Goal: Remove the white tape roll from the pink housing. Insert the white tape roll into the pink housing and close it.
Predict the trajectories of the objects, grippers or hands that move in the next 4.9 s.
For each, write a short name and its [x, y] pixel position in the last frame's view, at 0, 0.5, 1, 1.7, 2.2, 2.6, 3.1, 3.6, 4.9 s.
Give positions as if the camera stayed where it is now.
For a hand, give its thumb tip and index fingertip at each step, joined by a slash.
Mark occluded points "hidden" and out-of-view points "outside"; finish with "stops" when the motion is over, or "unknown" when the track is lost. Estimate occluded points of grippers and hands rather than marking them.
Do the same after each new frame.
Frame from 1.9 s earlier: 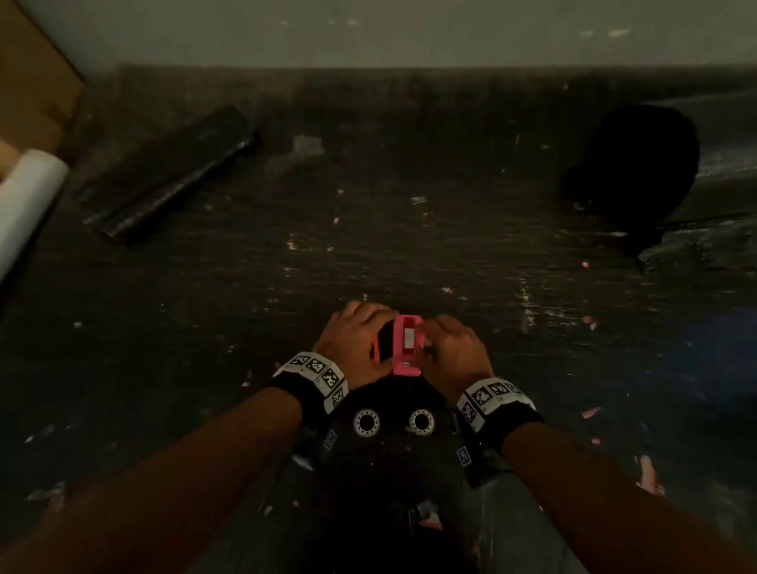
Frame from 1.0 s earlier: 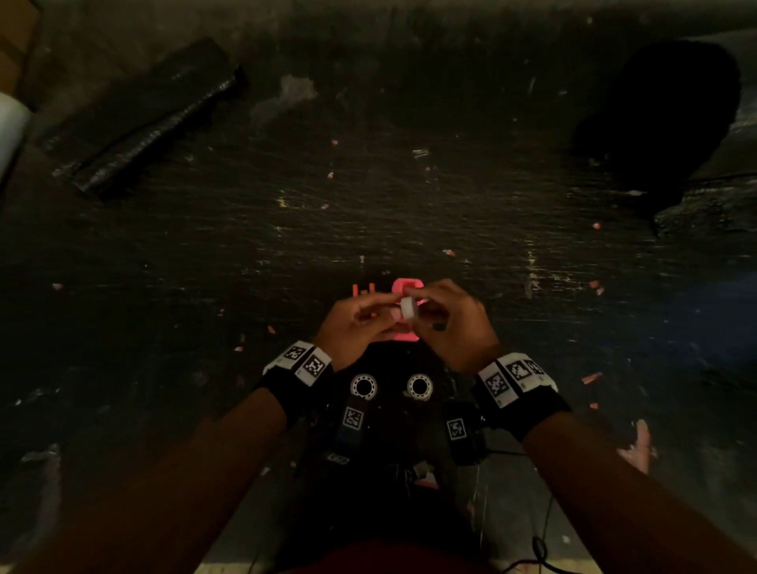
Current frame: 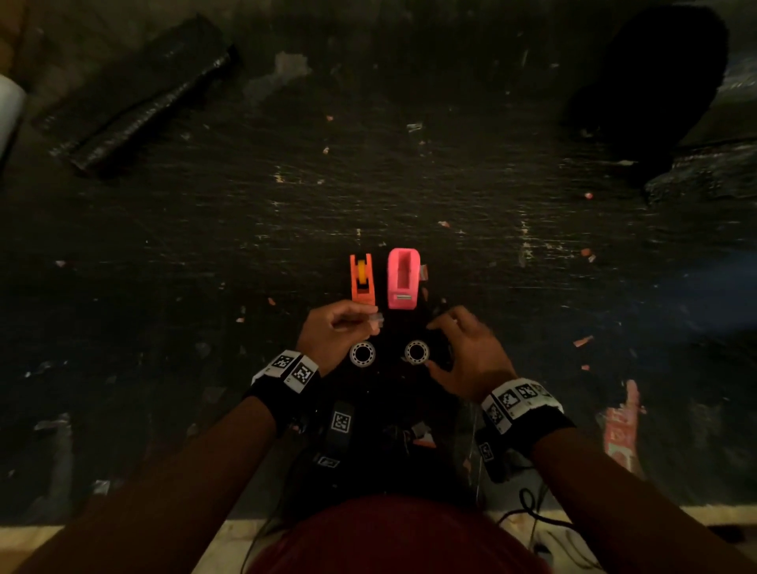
white tape roll: [416, 352] [411, 333] [410, 319] [401, 327] [403, 314] [396, 311] [405, 292] hidden [401, 262]
small clear plastic spindle: [376, 321] [367, 328] [372, 332] [391, 324] [400, 314] [396, 311] [405, 293] hidden hidden
left hand: [371, 329]/[376, 311] [363, 337]/[367, 319] [369, 341]/[372, 322] [388, 333]/[391, 312] [392, 321]/[395, 301] [395, 322]/[387, 289] [400, 302]/[394, 278] [408, 307]/[402, 251] [404, 305]/[403, 252]
right hand: [430, 367]/[431, 329] [406, 341]/[410, 319] [409, 328]/[406, 310] [400, 341]/[404, 313] [410, 325]/[405, 298] [406, 317]/[402, 297] [404, 290]/[412, 283] [402, 257]/[407, 260] [408, 290]/[409, 290]

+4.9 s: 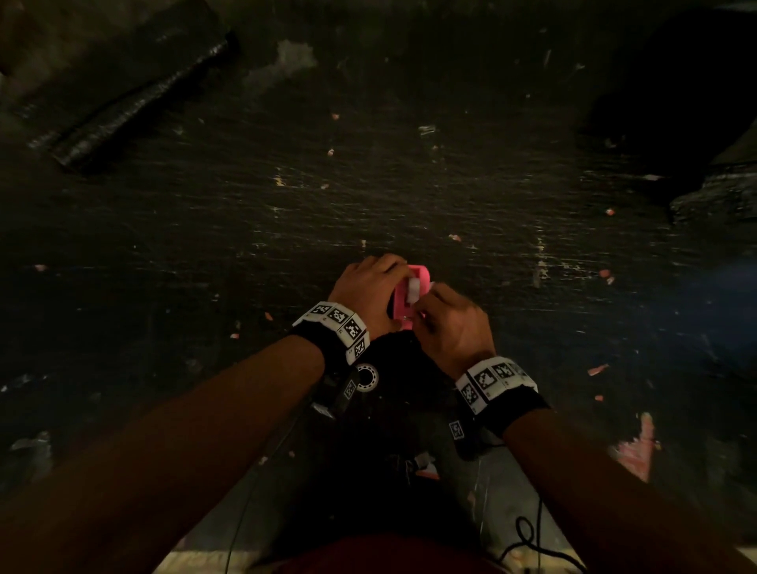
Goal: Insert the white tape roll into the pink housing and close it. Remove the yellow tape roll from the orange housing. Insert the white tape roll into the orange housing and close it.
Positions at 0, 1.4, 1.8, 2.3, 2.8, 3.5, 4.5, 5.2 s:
white tape roll: [365, 378] [365, 378] [365, 378] [365, 378] [365, 378] [367, 373] [378, 315] [387, 303]
yellow tape roll: [367, 287] [367, 287] [386, 273] [382, 290] [350, 304] hidden hidden [331, 365]
orange housing main body: [368, 298] [368, 298] [390, 293] [387, 309] [401, 304] [413, 315] [384, 335] [391, 324]
orange housing side cover: hidden [361, 296] [347, 290] [293, 319] [290, 322] [285, 327] [285, 327] [291, 316]
left hand: [411, 328]/[411, 270] [363, 333]/[363, 263] [349, 329]/[348, 249] [323, 347]/[316, 268] [350, 327]/[354, 292] [382, 392]/[371, 347] [370, 344]/[377, 297] [297, 335]/[294, 290]
right hand: [416, 313]/[417, 312] [411, 310]/[426, 284] [392, 309]/[392, 252] [389, 323]/[388, 264] [403, 323]/[405, 264] [417, 336]/[422, 274] [384, 354]/[384, 290] [391, 344]/[393, 279]

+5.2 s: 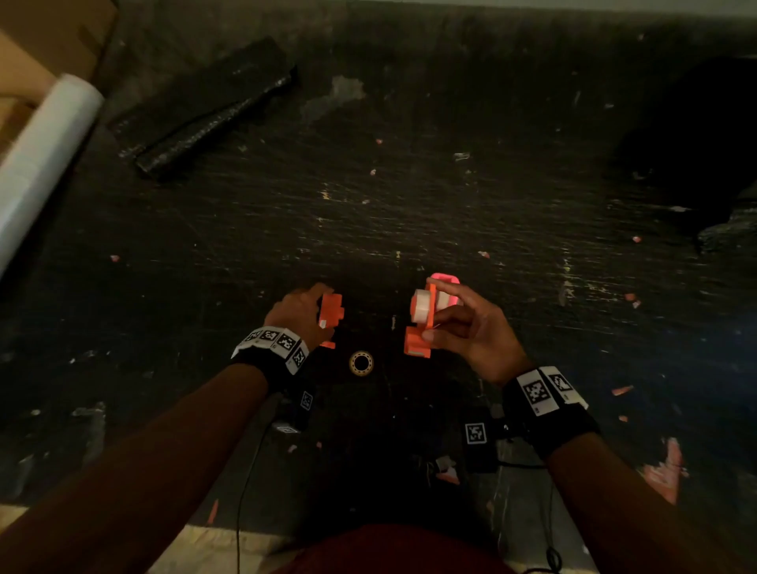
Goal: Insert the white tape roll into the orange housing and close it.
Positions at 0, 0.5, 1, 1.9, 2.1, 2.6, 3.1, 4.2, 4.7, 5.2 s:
white tape roll: [420, 305] [420, 304] [422, 305] [402, 294] stops
yellow tape roll: [361, 363] [361, 363] [361, 363] [361, 363] [361, 363] [361, 363] [361, 363] [361, 363] [361, 363] [345, 335]
orange housing main body: [423, 323] [424, 319] [424, 321] [402, 307] stops
orange housing side cover: [330, 314] [398, 311] [403, 314] [392, 302] stops
left hand: [333, 333]/[332, 291] [397, 331]/[399, 277] [402, 334]/[406, 278] [393, 319]/[397, 275] [390, 317]/[394, 278] [392, 343]/[406, 274] [391, 342]/[401, 283] [391, 339]/[411, 277] [387, 359]/[375, 296] [348, 352]/[350, 325]
right hand: [423, 341]/[428, 282] [421, 338]/[427, 279] [423, 339]/[431, 280] [406, 315]/[413, 271] [406, 312]/[410, 272] [408, 294]/[409, 281] [402, 280]/[405, 282] [405, 332]/[420, 326] [463, 373]/[477, 355] [431, 340]/[436, 317]

